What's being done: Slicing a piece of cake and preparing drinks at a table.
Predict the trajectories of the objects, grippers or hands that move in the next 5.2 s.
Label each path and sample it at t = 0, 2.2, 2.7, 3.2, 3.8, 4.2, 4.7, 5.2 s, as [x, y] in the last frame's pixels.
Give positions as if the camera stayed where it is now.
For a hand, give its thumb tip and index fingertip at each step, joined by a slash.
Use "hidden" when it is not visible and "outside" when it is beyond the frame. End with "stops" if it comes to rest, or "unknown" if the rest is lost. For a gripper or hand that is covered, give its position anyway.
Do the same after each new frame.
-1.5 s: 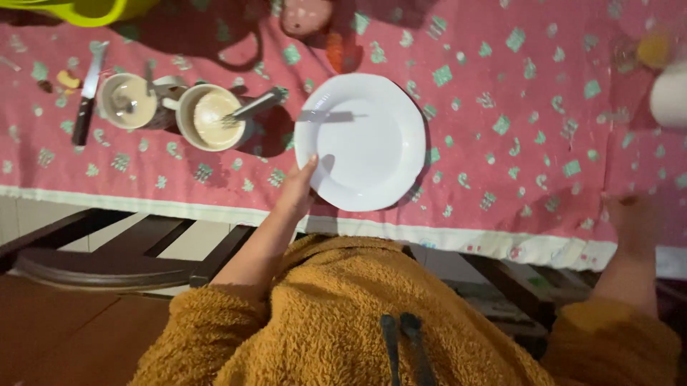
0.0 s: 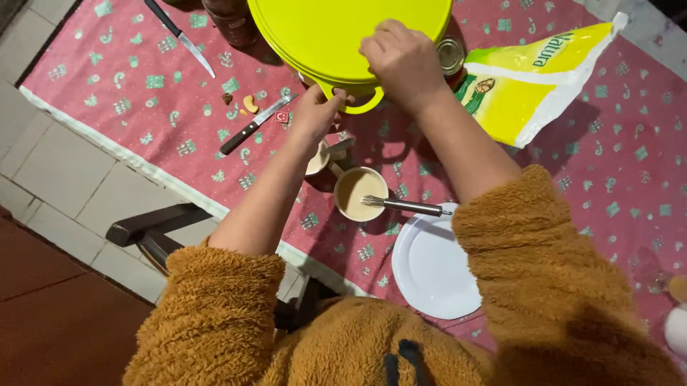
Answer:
round lime-green lid: [349, 24] [574, 156] stops
brown cake loaf: hidden [343, 13] outside outside [635, 320] [513, 309] [481, 297] [460, 276]
right hand: [363, 61]/[369, 55] [604, 194]/[603, 191] [585, 182]/[583, 179] [574, 207]/[568, 205] [596, 302]/[541, 256] [527, 285]/[491, 258] [477, 269]/[481, 246] [474, 270]/[470, 261]

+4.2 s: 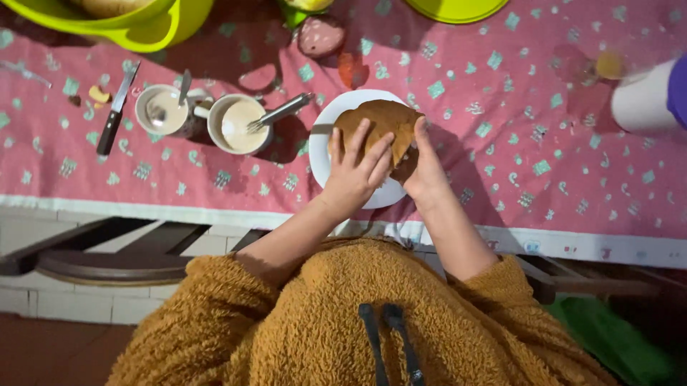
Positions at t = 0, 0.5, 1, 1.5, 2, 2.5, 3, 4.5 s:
brown cake loaf: [377, 137] [363, 147] [360, 146] [358, 142] [358, 142] [358, 142] [366, 146] [378, 153]
dark-handled table knife: [117, 108] [117, 108] [117, 108] [119, 109] [131, 151] [417, 138] [416, 124] [408, 164]
left hand: [386, 168]/[387, 146] [368, 205]/[377, 175] [114, 113]/[92, 103] [127, 133]/[112, 137] [132, 183]/[121, 180] [379, 191]/[377, 168] [363, 162]/[332, 116] [377, 187]/[366, 133]
right hand: [425, 121]/[396, 118] [390, 136]/[393, 115] [394, 141]/[395, 137] [423, 143]/[418, 139] [435, 136]/[425, 136] [391, 163]/[378, 165] [402, 154]/[407, 141] [415, 200]/[428, 199]

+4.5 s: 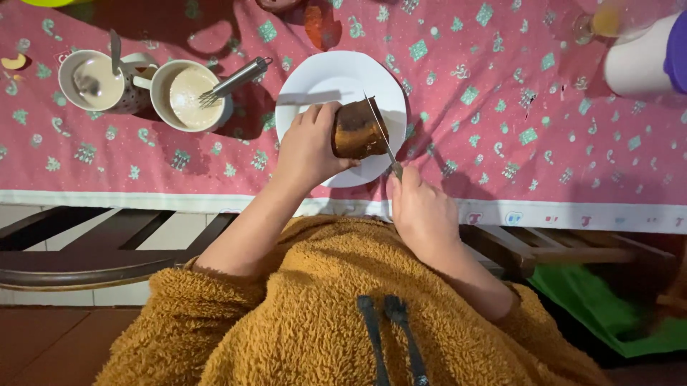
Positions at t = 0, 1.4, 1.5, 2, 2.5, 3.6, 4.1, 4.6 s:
brown cake loaf: [352, 129] [349, 123] [350, 122] [345, 111] [337, 99] [333, 100] [332, 104] [331, 108]
dark-handled table knife: [385, 142] [383, 147] [386, 151] [381, 145] [374, 134] [370, 137] [368, 139] [365, 139]
left hand: [353, 166]/[338, 106] [352, 159]/[334, 97] [351, 157]/[333, 96] [348, 142]/[323, 86] [341, 122]/[322, 64] [337, 123]/[316, 65] [340, 130]/[324, 70] [338, 136]/[322, 76]
right hand: [393, 181]/[407, 179] [388, 172]/[401, 168] [390, 177]/[403, 174] [383, 166]/[396, 166] [382, 157]/[391, 152] [376, 160]/[382, 158] [372, 160]/[378, 157] [369, 160]/[377, 157]

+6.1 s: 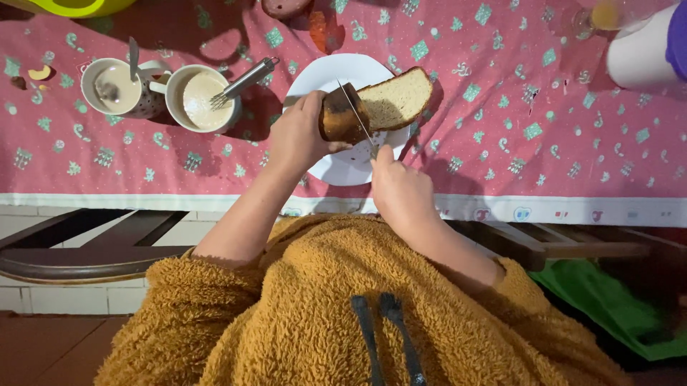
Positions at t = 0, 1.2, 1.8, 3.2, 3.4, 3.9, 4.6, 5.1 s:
brown cake loaf: [339, 115] [333, 109] [325, 99] [319, 105] [324, 107] [327, 111] [335, 119] [335, 118]
dark-handled table knife: [362, 124] [365, 134] [356, 127] [358, 141] [360, 138] [368, 145] [354, 124] [356, 132]
left hand: [347, 150]/[321, 98] [345, 140]/[316, 89] [336, 127]/[310, 80] [330, 130]/[308, 80] [333, 136]/[316, 82] [326, 137]/[305, 79] [346, 148]/[320, 97] [346, 150]/[316, 103]
right hand: [372, 161]/[386, 164] [376, 165]/[386, 162] [365, 149]/[372, 147] [367, 158]/[371, 155] [369, 157]/[376, 157] [375, 165]/[380, 170] [368, 166]/[384, 168] [369, 171]/[384, 174]

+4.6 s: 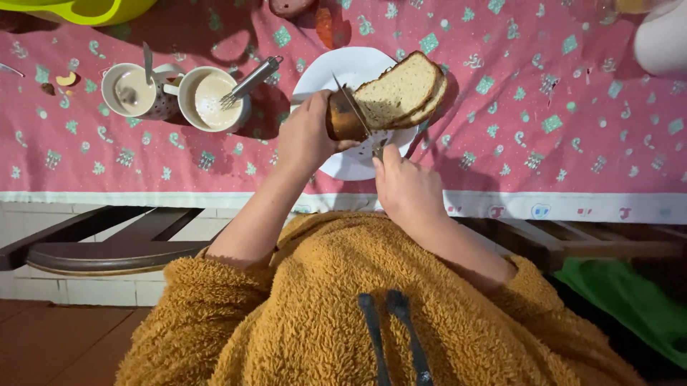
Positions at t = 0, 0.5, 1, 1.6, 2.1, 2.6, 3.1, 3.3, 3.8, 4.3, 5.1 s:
brown cake loaf: [342, 116] [343, 114] [341, 112] [339, 111] [337, 108] [332, 106] [332, 105] [327, 105] [322, 107] [320, 110] [313, 131]
dark-handled table knife: [361, 120] [364, 128] [345, 99] [351, 110] [350, 109] [355, 121] [355, 127] [363, 140] [359, 133] [348, 122] [417, 104]
left hand: [354, 145]/[328, 93] [355, 146]/[324, 100] [355, 140]/[328, 100] [351, 141]/[320, 100] [349, 139]/[319, 99] [348, 134]/[315, 98] [346, 133]/[313, 96] [341, 128]/[310, 92] [338, 123]/[307, 90] [336, 127]/[307, 94] [324, 160]/[299, 107]
right hand: [376, 162]/[391, 164] [376, 167]/[392, 170] [364, 136]/[376, 137] [367, 146]/[380, 145] [363, 146]/[375, 146] [362, 145]/[371, 145] [361, 147]/[371, 146] [372, 162]/[380, 154] [372, 157]/[377, 153] [371, 153]/[371, 151] [415, 136]/[423, 139]

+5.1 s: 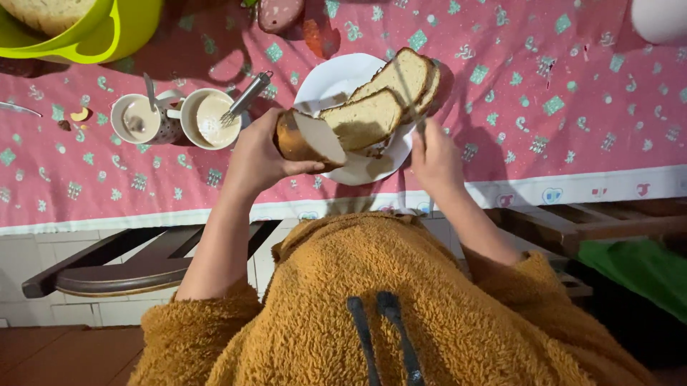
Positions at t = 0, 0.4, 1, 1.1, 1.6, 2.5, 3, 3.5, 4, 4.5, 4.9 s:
brown cake loaf: [309, 139] [296, 151] [323, 137] [333, 135] [341, 126] [344, 123] [342, 125] [336, 123] [332, 121] [327, 122] [323, 122]
dark-handled table knife: [411, 102] [399, 91] [454, 38] [437, 45] [351, 132] [368, 146] [361, 142] [358, 147] [361, 144] [359, 151] hidden
cake slice: [362, 120] [351, 120] [377, 90] stops
left hand: [322, 166]/[293, 117] [309, 176]/[280, 129] [342, 164]/[307, 115] [353, 160]/[322, 113] [358, 156]/[324, 116] [358, 152]/[324, 113] [346, 151]/[320, 114] [346, 153]/[316, 116] [343, 149]/[312, 112] stops
right hand: [412, 133]/[421, 135] [382, 120]/[397, 119] [432, 67]/[446, 62] [428, 79]/[434, 74] [372, 171]/[385, 170] [379, 171]/[393, 169] [374, 163]/[382, 160] [374, 166]/[378, 162] [373, 166]/[377, 157] [372, 165]/[374, 160] [369, 164]/[370, 164]

